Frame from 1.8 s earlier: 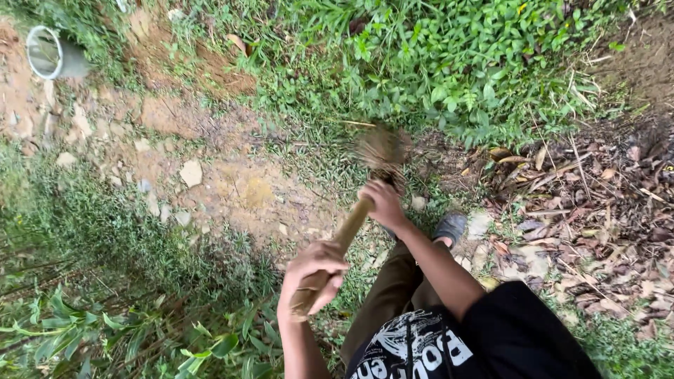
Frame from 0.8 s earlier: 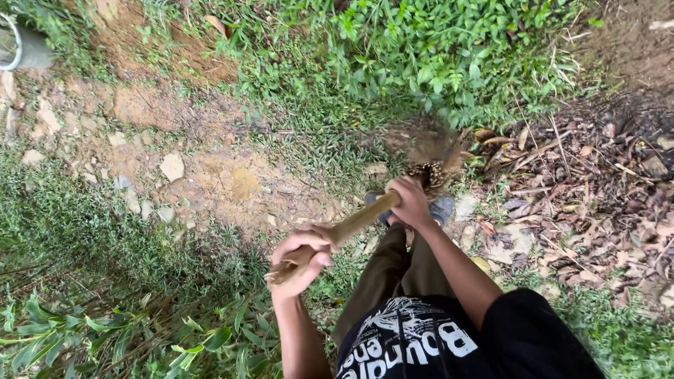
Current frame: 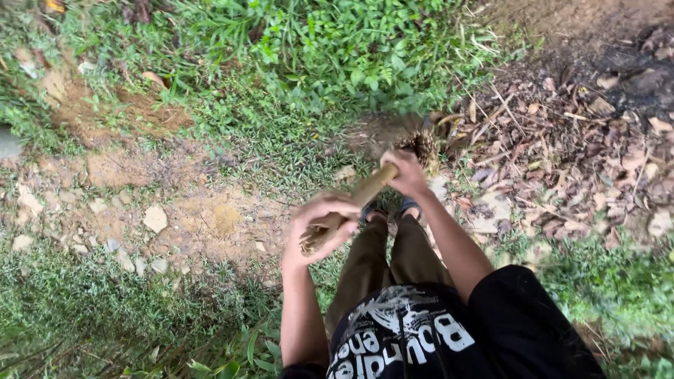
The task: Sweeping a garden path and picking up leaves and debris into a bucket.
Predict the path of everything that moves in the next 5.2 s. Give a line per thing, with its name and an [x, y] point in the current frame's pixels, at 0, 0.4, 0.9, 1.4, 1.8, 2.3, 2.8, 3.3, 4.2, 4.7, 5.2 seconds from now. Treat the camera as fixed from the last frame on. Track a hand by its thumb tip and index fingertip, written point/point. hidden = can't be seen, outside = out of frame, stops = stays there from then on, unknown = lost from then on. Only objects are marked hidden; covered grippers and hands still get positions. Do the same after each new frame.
stick broom with wooden handle: [390, 172] [408, 192] [516, 174] [571, 214] outside outside [635, 210] outside outside [673, 362] outside
left hand: [351, 222]/[350, 208] [373, 293]/[367, 271] [495, 249]/[499, 235] [608, 284]/[630, 273] outside outside outside outside outside outside outside
right hand: [379, 168]/[381, 166] [377, 190]/[382, 189] [474, 166]/[479, 159] [507, 196]/[515, 188] [563, 216]/[588, 203] [611, 150]/[623, 154] [562, 187]/[572, 187] [633, 215]/[657, 221] [615, 316]/[625, 326] [601, 289]/[612, 298] [562, 333]/[563, 341]

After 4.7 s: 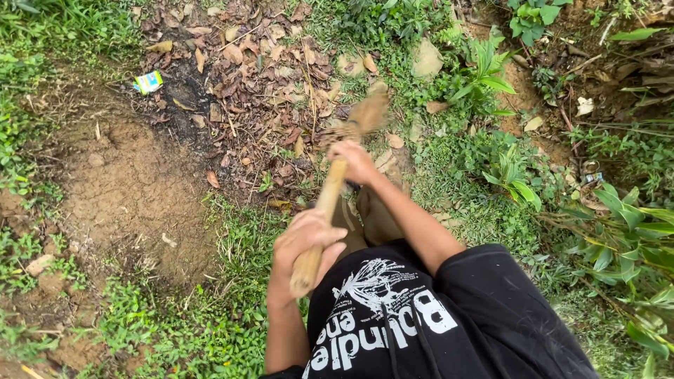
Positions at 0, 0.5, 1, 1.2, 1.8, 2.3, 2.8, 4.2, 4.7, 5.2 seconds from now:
stick broom with wooden handle: [340, 165] [404, 159] [335, 158] [347, 169] [286, 177] [332, 203] [288, 217] [313, 167] [336, 186] [236, 219]
left hand: [346, 245]/[340, 233] [372, 224]/[371, 212] [364, 283]/[363, 276] [331, 296]/[321, 294] [325, 275]/[317, 268] [304, 267]/[300, 262] outside [336, 267]/[328, 260] [328, 255]/[324, 248] outside/[204, 378]
right hand: [330, 169]/[331, 159] [388, 163]/[396, 156] [316, 171]/[325, 159] [328, 177]/[337, 166] [285, 184]/[287, 176] [337, 204]/[335, 196] [287, 222]/[292, 209] [300, 177]/[305, 168] [333, 193]/[334, 185] [254, 217]/[246, 206]

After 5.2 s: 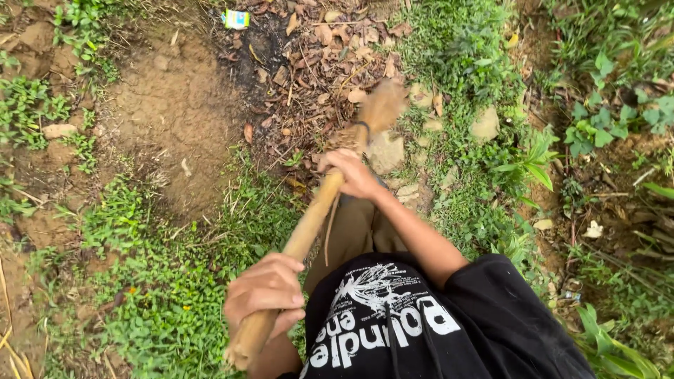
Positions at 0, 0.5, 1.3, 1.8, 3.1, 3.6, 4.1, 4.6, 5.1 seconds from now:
stick broom with wooden handle: [335, 177] [410, 138] [416, 117] [360, 122] [344, 128] [341, 143] [364, 108] [362, 143] [307, 263]
left hand: [310, 311]/[297, 298] [410, 163]/[409, 153] [410, 84]/[409, 75] [409, 53]/[404, 38] [366, 83]/[363, 70] [300, 128]/[279, 122] [375, 60]/[368, 50] [324, 142]/[327, 133] [227, 336]/[189, 363]
right hand: [322, 184]/[321, 171] [400, 132]/[400, 122] [409, 108]/[409, 96] [348, 102]/[353, 88] [332, 116]/[330, 109] [329, 125]/[321, 114] [348, 97]/[347, 91] [349, 135]/[339, 125] [281, 277]/[264, 269]

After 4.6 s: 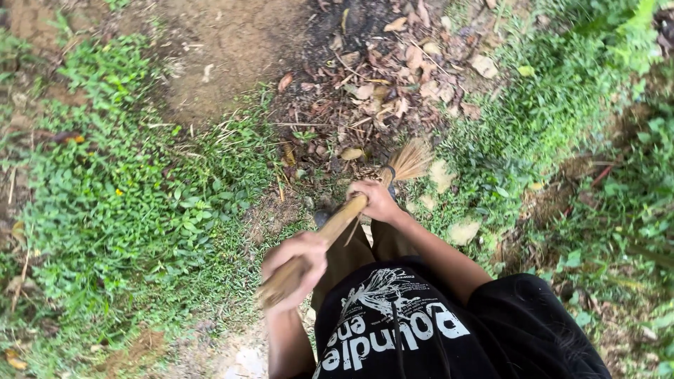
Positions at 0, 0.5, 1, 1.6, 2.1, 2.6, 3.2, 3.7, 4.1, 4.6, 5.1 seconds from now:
stick broom with wooden handle: [358, 202] [247, 256] [190, 244] [150, 219] stops
left hand: [311, 266]/[321, 254] [127, 350]/[82, 350] outside/[37, 378] [204, 359]/[207, 358] outside outside outside outside outside outside outside
right hand: [348, 209]/[348, 197] [208, 283]/[200, 270] [130, 319]/[129, 299] [219, 303]/[215, 295] [224, 339]/[221, 335] outside outside outside outside outside outside

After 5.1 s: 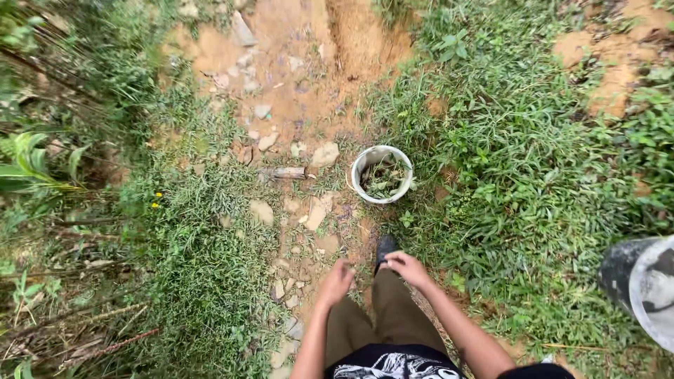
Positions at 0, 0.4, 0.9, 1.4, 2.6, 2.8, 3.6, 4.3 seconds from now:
small white plastic bucket: [381, 175] [381, 175] [395, 175] [391, 174] outside outside outside outside
left hand: [355, 270]/[348, 262] [366, 202]/[363, 205] [368, 190]/[360, 191] [361, 179]/[359, 182] outside outside outside outside
right hand: [390, 263]/[387, 257] [392, 195]/[391, 192] [406, 198]/[409, 198] [400, 202]/[406, 205] outside outside outside outside

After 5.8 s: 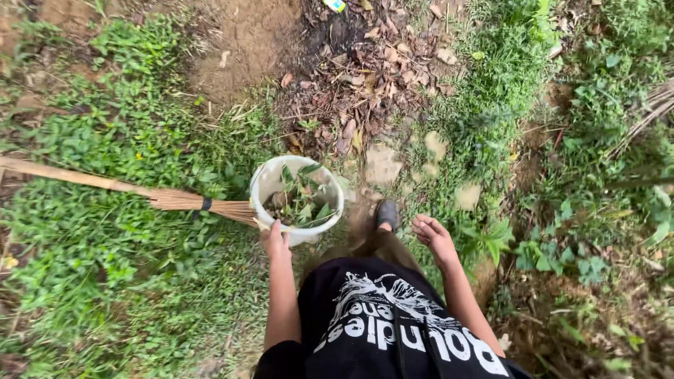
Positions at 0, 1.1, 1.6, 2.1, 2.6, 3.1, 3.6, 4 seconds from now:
small white plastic bucket: [296, 198] [291, 123] [298, 114] [294, 114] stops
bunch of dry brown leaves: [363, 84] [363, 84] [351, 105] [317, 99] [306, 77] [306, 77] [303, 92] [301, 100]
yellow stick: hidden [351, 58] [351, 58] [351, 58] [351, 58] [359, 78] [335, 103] [323, 107]
left hand: [277, 219]/[267, 220] [287, 137]/[282, 139] [301, 124]/[298, 125] [300, 121]/[297, 122] [297, 117]/[290, 117] [298, 114]/[290, 113] [299, 117]/[290, 116] [297, 119]/[288, 119]
right hand: [422, 224]/[418, 217] [378, 109]/[382, 104] [357, 104]/[364, 96] [322, 127]/[318, 116] [327, 98]/[320, 97] [351, 98]/[345, 91] [321, 134]/[317, 129] [309, 143]/[307, 145]

